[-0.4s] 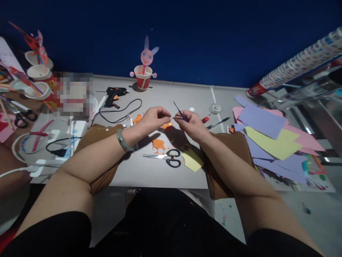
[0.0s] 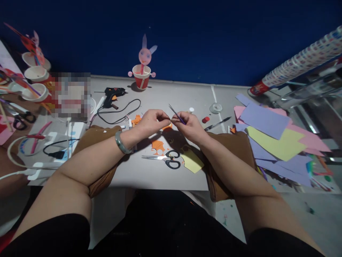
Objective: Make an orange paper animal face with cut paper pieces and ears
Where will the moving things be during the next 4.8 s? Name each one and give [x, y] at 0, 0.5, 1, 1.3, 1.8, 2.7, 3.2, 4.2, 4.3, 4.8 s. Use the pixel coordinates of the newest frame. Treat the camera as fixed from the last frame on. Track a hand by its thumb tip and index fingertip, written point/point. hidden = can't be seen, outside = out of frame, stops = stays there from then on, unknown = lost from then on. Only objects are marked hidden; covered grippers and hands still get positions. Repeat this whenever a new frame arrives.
purple thread snips: [177, 114] [177, 115] [174, 117] [173, 117] [173, 118] [173, 118] [179, 115] [167, 144] stops
yellow glue stick: [191, 111] [191, 111] [191, 111] [191, 111] [191, 111] [191, 111] [191, 111] [191, 111] [187, 114] [184, 114]
left hand: [169, 122]/[169, 122] [171, 114]/[169, 115] [171, 114]/[169, 117] [172, 115]/[169, 118] [172, 116]/[169, 118] [172, 116]/[169, 118] [172, 115]/[169, 116] [166, 136]/[167, 138] [164, 139]/[164, 141] [163, 144]/[159, 148]
right hand: [171, 119]/[175, 122] [178, 115]/[177, 125] [178, 115]/[175, 131] [176, 116]/[176, 132] [177, 115]/[176, 132] [177, 116]/[175, 131] [183, 112]/[177, 128] [189, 119]/[196, 106] [187, 118]/[191, 110] [181, 121]/[186, 120]

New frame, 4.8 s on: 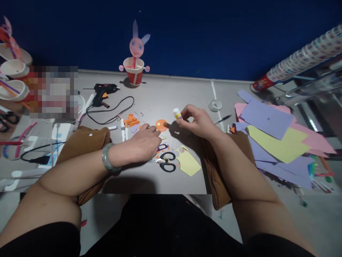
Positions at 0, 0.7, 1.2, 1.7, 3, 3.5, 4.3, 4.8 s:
yellow glue stick: [178, 116] [169, 124] [167, 127] [169, 123] [177, 107] [184, 104] [182, 107] [181, 108]
tiny yellow paper piece: hidden hidden hidden hidden hidden [165, 127] [163, 121] [164, 120]
left hand: [157, 146]/[153, 150] [155, 145]/[154, 148] [155, 144]/[154, 147] [155, 144]/[153, 146] [156, 145]/[154, 147] [165, 127]/[164, 128] [165, 120]/[162, 121] [165, 119]/[162, 121]
right hand: [176, 120]/[182, 119] [165, 126]/[166, 124] [164, 128]/[163, 127] [166, 126]/[166, 124] [178, 110]/[176, 106] [178, 108]/[181, 102] [179, 111]/[183, 99] [165, 120]/[167, 119]

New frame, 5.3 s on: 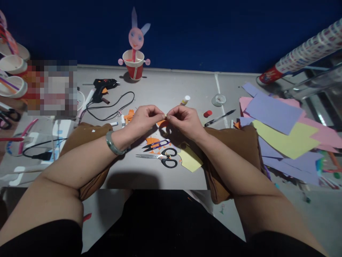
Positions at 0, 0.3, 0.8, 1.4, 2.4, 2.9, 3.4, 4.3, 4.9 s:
tiny yellow paper piece: [166, 117] [165, 117] [166, 125] [165, 124] hidden hidden hidden hidden hidden
left hand: [166, 116]/[163, 117] [165, 116]/[164, 118] [152, 127]/[152, 132] [152, 128]/[156, 130] [153, 128]/[157, 129] [154, 129]/[160, 127] stops
right hand: [166, 117]/[169, 117] [165, 116]/[169, 118] [167, 123]/[169, 126] [166, 123]/[168, 126] [167, 124]/[169, 126] [166, 125]/[169, 126] [169, 126]/[172, 126] [176, 128]/[167, 126] [176, 128]/[168, 127]

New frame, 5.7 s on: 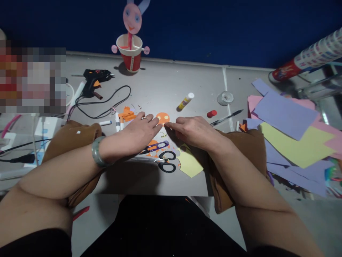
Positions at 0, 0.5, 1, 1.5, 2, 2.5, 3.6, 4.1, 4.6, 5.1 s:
left hand: [152, 131]/[160, 127] [148, 130]/[154, 128] [148, 130]/[154, 128] [148, 130]/[154, 128] [148, 129]/[154, 128] [148, 129]/[154, 128] [140, 109]/[147, 104] [123, 92]/[127, 94] [129, 116]/[130, 115] [130, 116]/[133, 119]
right hand: [178, 129]/[168, 126] [181, 124]/[173, 122] [176, 127]/[166, 126] [179, 127]/[163, 121] [180, 128]/[164, 123] [176, 129]/[164, 124] [178, 128]/[172, 121] [174, 127]/[176, 130] [173, 128]/[176, 131] [170, 126]/[175, 130]

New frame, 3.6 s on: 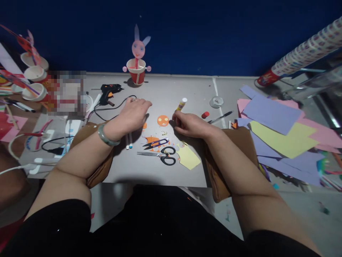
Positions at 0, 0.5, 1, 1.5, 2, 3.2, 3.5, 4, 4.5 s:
small purple paper cutout: hidden hidden hidden hidden hidden [160, 120] [161, 120] [164, 118] [165, 115]
left hand: [145, 112]/[150, 108] [132, 99]/[135, 101] [136, 118]/[137, 118] [136, 118]/[139, 121] [138, 120]/[139, 123] [128, 115]/[132, 118] [137, 112]/[139, 111] [137, 110]/[140, 110] [150, 110]/[148, 106]
right hand: [176, 128]/[172, 122] [174, 127]/[176, 129] [173, 128]/[175, 130] [169, 125]/[174, 130] [169, 127]/[170, 128] [162, 124]/[166, 128] [162, 123]/[166, 127] [165, 122]/[168, 125] [163, 118]/[166, 122]

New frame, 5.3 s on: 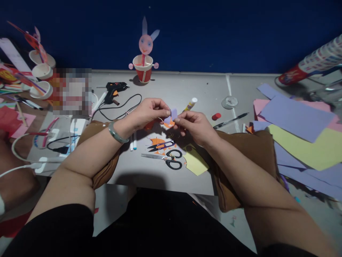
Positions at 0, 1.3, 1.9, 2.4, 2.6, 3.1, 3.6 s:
small purple paper cutout: [174, 114] [173, 118] [173, 122] [165, 102] [166, 107] [158, 116] [160, 108]
left hand: [171, 114]/[167, 112] [170, 114]/[166, 113] [175, 116]/[172, 117] [166, 100]/[166, 100] [169, 101]/[169, 101] [160, 114]/[158, 113] [160, 108]/[158, 107]
right hand: [171, 118]/[175, 122] [169, 121]/[175, 124] [168, 122]/[178, 124] [194, 91]/[209, 71] [187, 109]/[198, 84] [187, 111]/[189, 110] [189, 108]/[194, 106]

